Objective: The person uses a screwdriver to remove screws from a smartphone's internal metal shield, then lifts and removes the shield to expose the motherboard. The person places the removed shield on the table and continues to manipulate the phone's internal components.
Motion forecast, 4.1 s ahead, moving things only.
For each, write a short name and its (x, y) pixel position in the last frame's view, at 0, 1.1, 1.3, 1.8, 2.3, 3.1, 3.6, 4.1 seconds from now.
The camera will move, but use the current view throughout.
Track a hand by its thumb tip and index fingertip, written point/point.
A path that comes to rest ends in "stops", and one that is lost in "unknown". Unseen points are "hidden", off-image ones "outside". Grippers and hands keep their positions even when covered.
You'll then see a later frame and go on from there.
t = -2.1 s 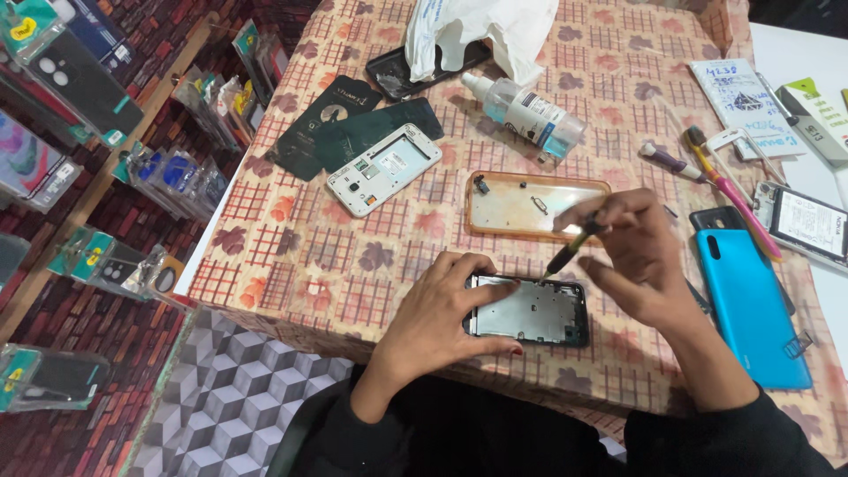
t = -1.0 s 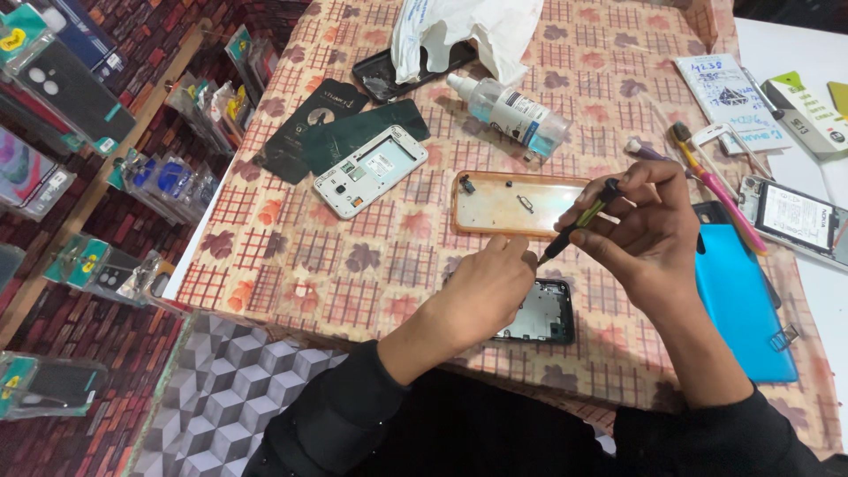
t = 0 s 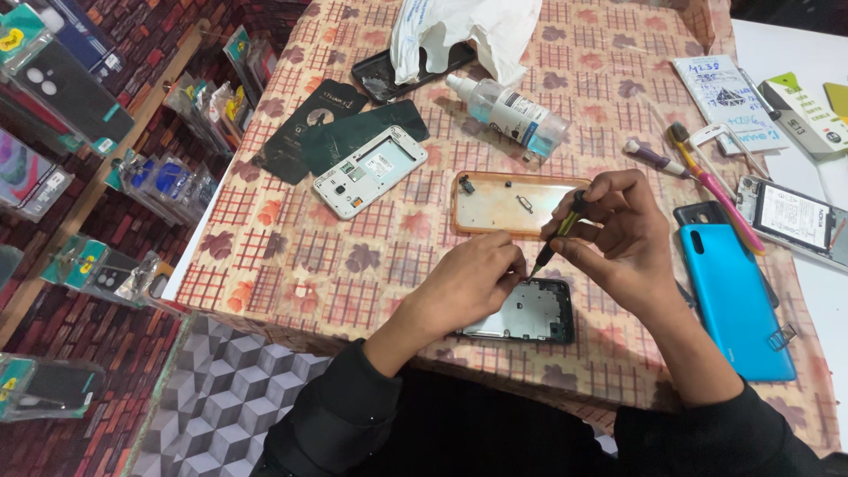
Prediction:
black and yellow-green precision screwdriver: (556, 236) (556, 234) (557, 232) (561, 228) (563, 229) (571, 238) (571, 242) (573, 247)
left hand: (515, 278)/(513, 274) (511, 277)/(510, 273) (512, 276)/(510, 272) (511, 275)/(511, 272) (511, 274)/(508, 271) (489, 215)/(478, 212) (513, 314)/(502, 282) (517, 318)/(524, 291)
right hand: (557, 244)/(590, 199) (557, 241)/(592, 195) (557, 239)/(592, 194) (565, 234)/(606, 190) (565, 235)/(612, 189) (567, 240)/(604, 194) (563, 246)/(588, 201) (565, 252)/(590, 209)

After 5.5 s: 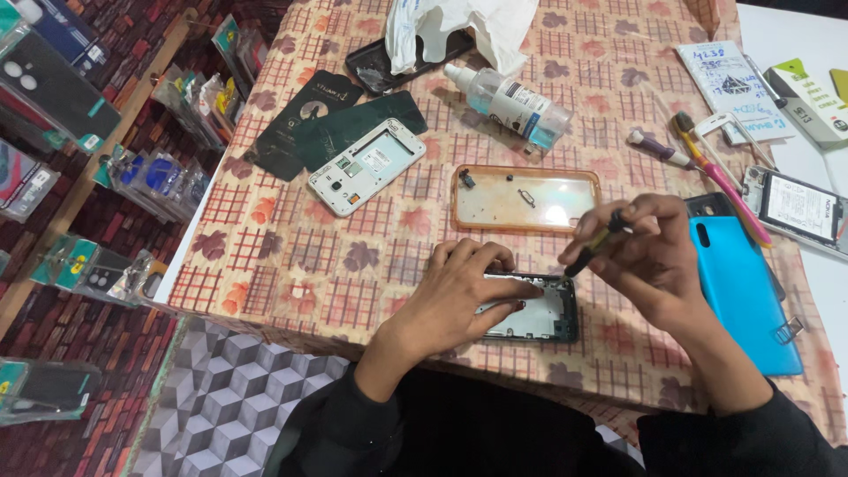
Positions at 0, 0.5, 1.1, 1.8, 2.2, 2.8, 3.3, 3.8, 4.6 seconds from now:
black and yellow-green precision screwdriver: (590, 250) (592, 251) (591, 251) (624, 231) (623, 233) (609, 239) (599, 250) (590, 263) (597, 266)
left hand: (518, 312)/(535, 298) (516, 310)/(533, 296) (547, 298)/(548, 280) (541, 291)/(543, 291) (540, 285)/(542, 285) (478, 216)/(479, 209) (474, 228)/(478, 214) (531, 330)/(531, 290) (535, 330)/(534, 289)
right hand: (588, 267)/(622, 221) (591, 268)/(630, 220) (601, 260)/(629, 218) (626, 236)/(683, 195) (624, 235)/(681, 193) (608, 241)/(659, 197) (597, 256)/(640, 203) (589, 273)/(623, 223) (595, 278)/(633, 228)

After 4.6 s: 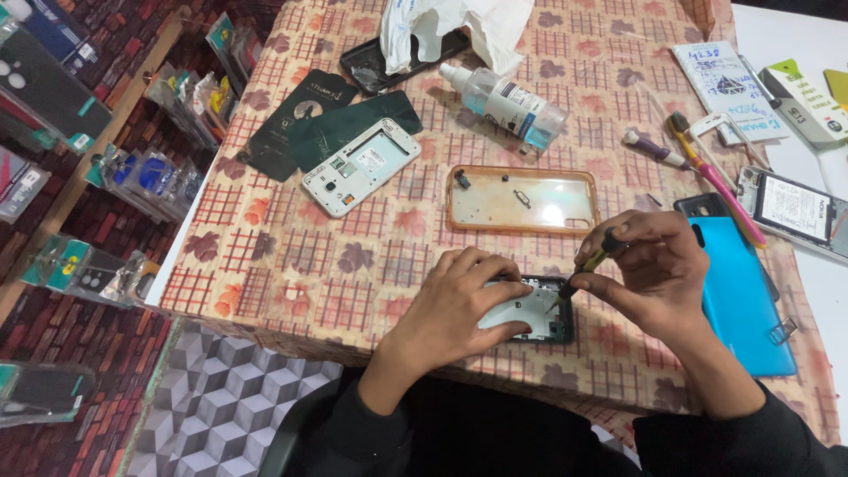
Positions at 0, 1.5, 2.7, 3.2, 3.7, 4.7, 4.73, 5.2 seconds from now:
black and yellow-green precision screwdriver: (583, 272) (569, 282) (578, 282) (604, 251) stops
left hand: (523, 334)/(522, 293) (518, 326)/(527, 307) (510, 320)/(528, 309) (544, 320)/(540, 312) (531, 314)/(537, 301) (525, 313)/(534, 298) stops
right hand: (581, 283)/(618, 234) (583, 296)/(600, 261) (586, 295)/(614, 257) (616, 257)/(658, 220) stops

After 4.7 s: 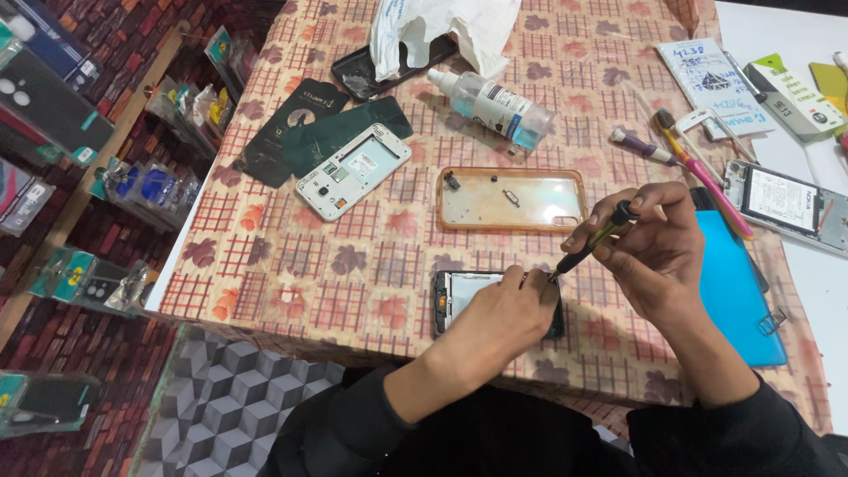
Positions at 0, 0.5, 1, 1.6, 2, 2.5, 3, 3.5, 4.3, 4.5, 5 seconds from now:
black and yellow-green precision screwdriver: (587, 245) (589, 241) (589, 239) (584, 242) (589, 235) (581, 243) (580, 245) (589, 238) (573, 263) (552, 280) (528, 282)
left hand: (518, 308)/(528, 293) (516, 303)/(529, 289) (521, 307)/(533, 286) (516, 311)/(529, 292) (525, 303)/(531, 285) (518, 309)/(528, 295) (514, 307)/(529, 293) (520, 309)/(531, 284) (506, 307)/(518, 289) (489, 305)/(496, 286) (490, 284)/(483, 268)
right hand: (599, 251)/(635, 210) (602, 247)/(640, 207) (602, 247)/(640, 209) (599, 250)/(634, 204) (599, 247)/(638, 206) (596, 247)/(634, 203) (595, 249)/(632, 207) (602, 244)/(644, 206) (586, 266)/(617, 217) (564, 288)/(593, 240) (537, 291)/(564, 246)

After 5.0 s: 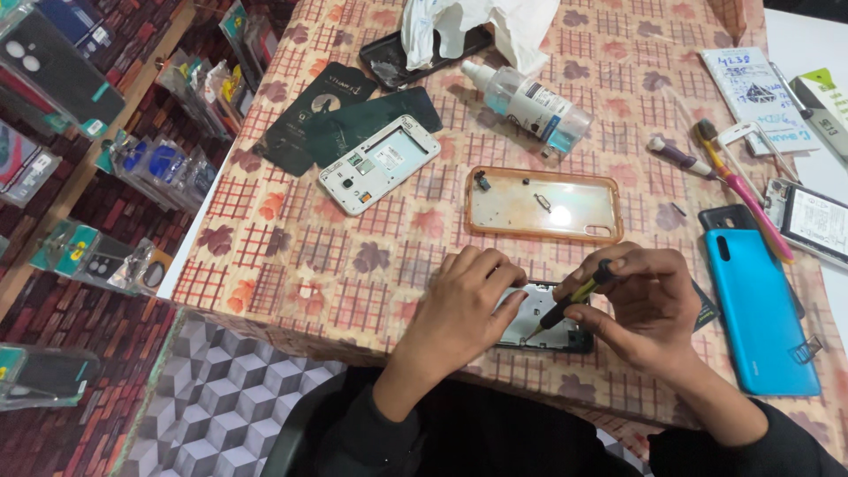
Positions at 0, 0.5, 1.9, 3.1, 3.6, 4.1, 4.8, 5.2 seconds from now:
black and yellow-green precision screwdriver: (567, 302) (563, 302) (556, 318) (484, 423) (480, 422) (484, 469) hidden hidden
left hand: (523, 299)/(515, 281) (522, 297)/(512, 281) (523, 298)/(513, 280) (535, 312)/(516, 283) stops
right hand: (575, 312)/(612, 269) (570, 311)/(609, 270) (558, 342)/(591, 304) (498, 464)/(490, 446) (459, 465)/(449, 379) (465, 448)/(472, 405) (541, 455)/(532, 435) (585, 437)/(571, 424)

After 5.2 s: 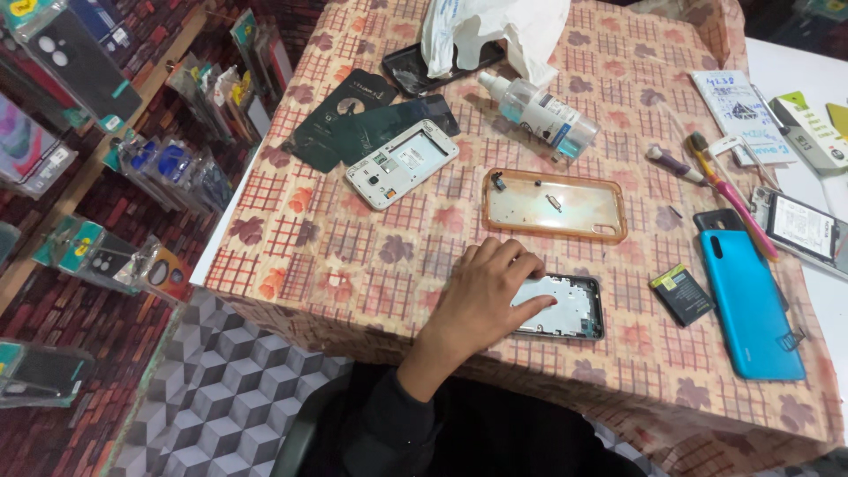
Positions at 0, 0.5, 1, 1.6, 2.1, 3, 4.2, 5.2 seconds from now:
black and yellow-green precision screwdriver: hidden (643, 316) (601, 311) (601, 311) (590, 311) (584, 312) (581, 311) (594, 307)
right hand: (603, 421)/(588, 411) (650, 317)/(627, 303) (610, 310)/(601, 299) (610, 311)/(600, 299) (588, 312)/(628, 278) (572, 331)/(621, 295) (562, 335)/(625, 298) (578, 318)/(652, 289)

